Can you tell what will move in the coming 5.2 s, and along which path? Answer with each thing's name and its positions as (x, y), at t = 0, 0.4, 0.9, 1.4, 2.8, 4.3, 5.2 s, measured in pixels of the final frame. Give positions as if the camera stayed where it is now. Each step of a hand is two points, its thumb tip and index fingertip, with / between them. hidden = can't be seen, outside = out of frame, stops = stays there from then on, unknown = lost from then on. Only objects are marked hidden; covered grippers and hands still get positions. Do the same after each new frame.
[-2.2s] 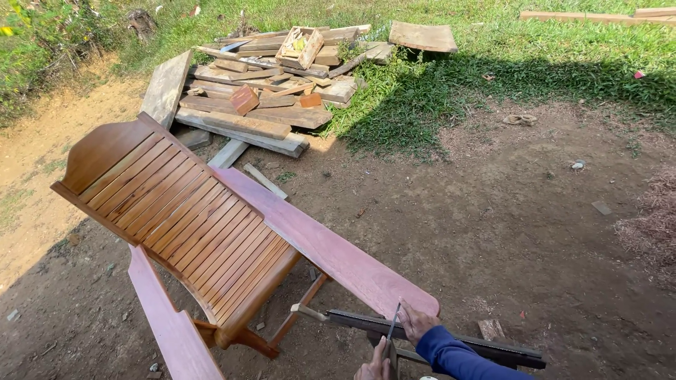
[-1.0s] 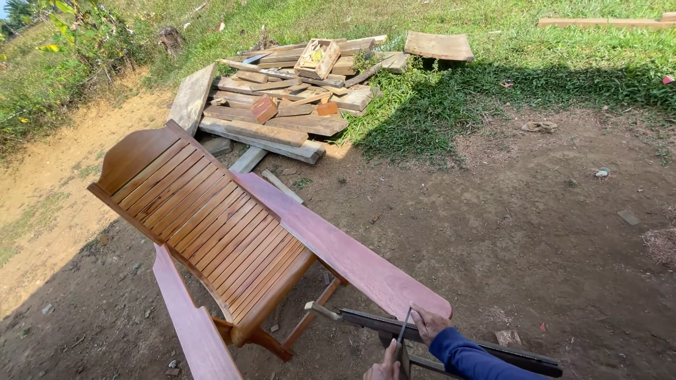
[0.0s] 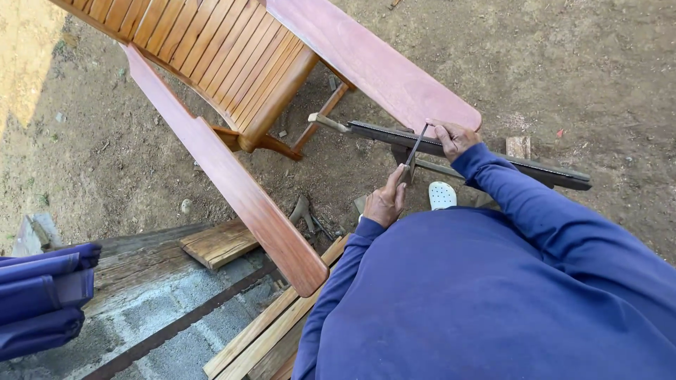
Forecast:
metal file with wooden handle: (410, 159) (409, 164) (411, 157) (413, 156) (416, 150) (419, 144) (412, 160)
left hand: (404, 186)/(400, 164) (403, 190)/(400, 168) (405, 182)/(402, 162) (407, 184)/(403, 161) (410, 175)/(408, 152) (412, 166)/(412, 146) (407, 183)/(404, 163)
right hand: (437, 128)/(428, 121) (435, 127)/(427, 127) (434, 124)/(430, 119) (434, 128)/(430, 119) (433, 127)/(434, 111) (441, 132)/(444, 105) (438, 130)/(432, 122)

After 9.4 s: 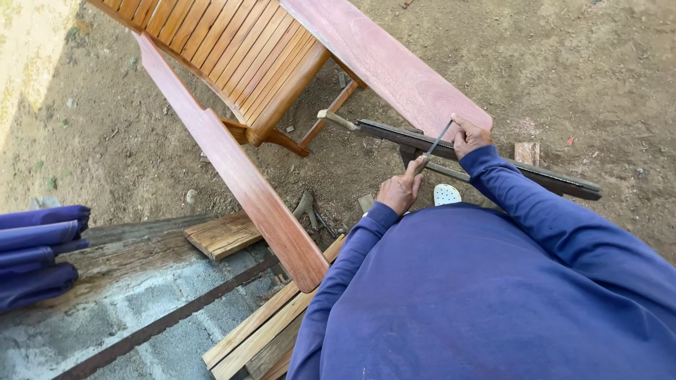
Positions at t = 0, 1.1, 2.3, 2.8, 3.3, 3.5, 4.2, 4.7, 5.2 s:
metal file with wooden handle: (429, 153) (424, 157) (426, 149) (425, 149) (423, 148) (419, 148) (426, 164) (446, 177) (485, 184)
left hand: (420, 177)/(419, 158) (416, 182)/(414, 164) (420, 172)/(417, 154) (420, 171)/(418, 153) (413, 170)/(414, 152) (411, 169)/(412, 152) (414, 179)/(419, 163) (431, 195)/(434, 174) (472, 210)/(470, 183)
right hand: (459, 130)/(450, 116) (457, 129)/(446, 121) (454, 124)/(447, 108) (466, 115)/(466, 96) (507, 167)/(501, 177) (493, 228)/(491, 230) (468, 265)/(469, 264) (484, 234)/(483, 234) (483, 196)/(475, 199)

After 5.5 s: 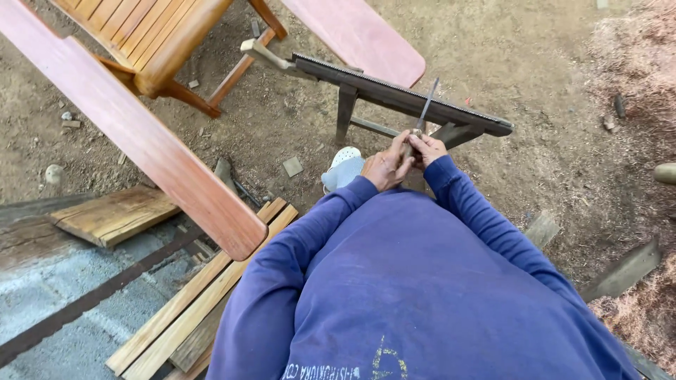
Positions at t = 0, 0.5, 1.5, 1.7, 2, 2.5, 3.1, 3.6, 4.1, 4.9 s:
metal file with wooden handle: (420, 121) (425, 115) (417, 135) (416, 135) (413, 134) (420, 121) (421, 118) stops
left hand: (409, 157)/(403, 123) (417, 64)/(417, 61) (433, 94)/(428, 94) (432, 94)/(427, 93) (429, 92)/(427, 89) (438, 80)/(434, 76) (443, 75)/(437, 70) (437, 73)/(435, 74) (435, 68)/(429, 64) (440, 77)/(438, 74)
right hand: (413, 135)/(407, 136) (426, 132)/(412, 132) (417, 142)/(403, 137) (412, 147)/(402, 142) (405, 153)/(398, 148) (411, 140)/(400, 135) (411, 133)/(400, 132) (414, 138)/(404, 136) (413, 141)/(411, 139) (417, 139)/(411, 143)

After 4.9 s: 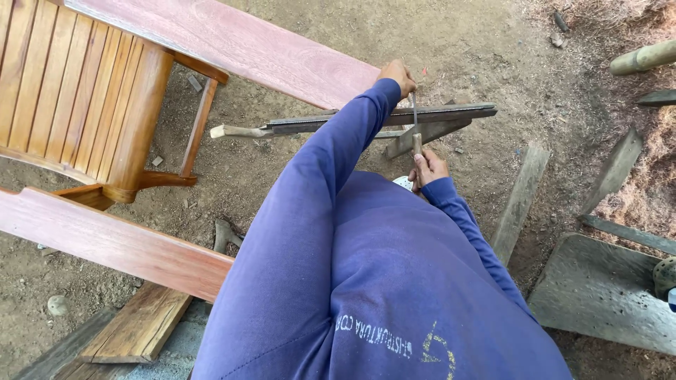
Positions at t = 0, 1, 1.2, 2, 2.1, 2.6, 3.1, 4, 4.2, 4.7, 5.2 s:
metal file with wooden handle: (416, 131) (412, 124) (410, 133) (408, 125) (409, 123) (411, 122) (414, 134) (414, 123) (414, 127) (413, 118) (397, 140)
left hand: (414, 87)/(412, 85) (408, 83)/(406, 82) (408, 87)/(406, 86) (406, 85)/(403, 83) (405, 81)/(400, 78) (404, 75)/(402, 76) (413, 92)/(407, 89) (408, 86)/(403, 83) (408, 85)/(401, 82) (408, 75)/(404, 72) (395, 91)/(388, 95)
right hand: (417, 154)/(412, 158) (413, 147)/(407, 149) (410, 154)/(405, 157) (410, 150)/(407, 153) (412, 148)/(409, 152) (413, 147)/(412, 146) (413, 159)/(410, 156) (416, 146)/(418, 143) (417, 149)/(417, 148) (412, 142)/(413, 144) (395, 164)/(394, 163)

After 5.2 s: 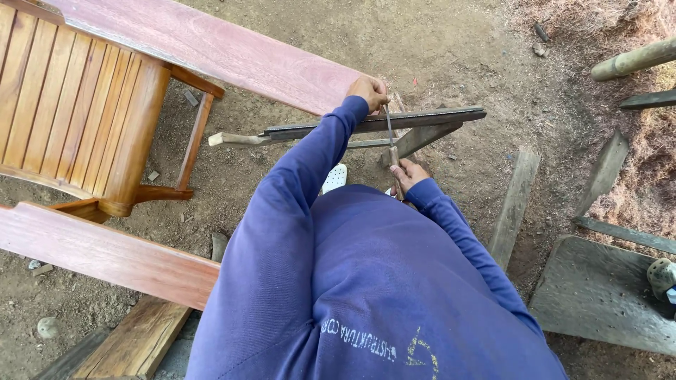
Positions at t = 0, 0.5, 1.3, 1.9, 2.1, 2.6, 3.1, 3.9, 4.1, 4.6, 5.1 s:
metal file with wooden handle: (392, 144) (392, 147) (391, 136) (390, 131) (391, 138) (389, 133) (386, 124) (386, 141) stops
left hand: (389, 98)/(382, 101) (390, 101)/(383, 105) (388, 94)/(383, 96) (387, 86)/(380, 87) (387, 92)/(383, 96) (382, 87)/(378, 87) (381, 81)/(375, 81) (384, 98)/(377, 99) stops
right hand: (391, 167)/(389, 166) (390, 169)/(388, 171) (392, 157)/(389, 157) (391, 152)/(387, 155) (391, 159)/(389, 162) (389, 154)/(386, 158) (387, 147)/(389, 152) (385, 163)/(385, 165) stops

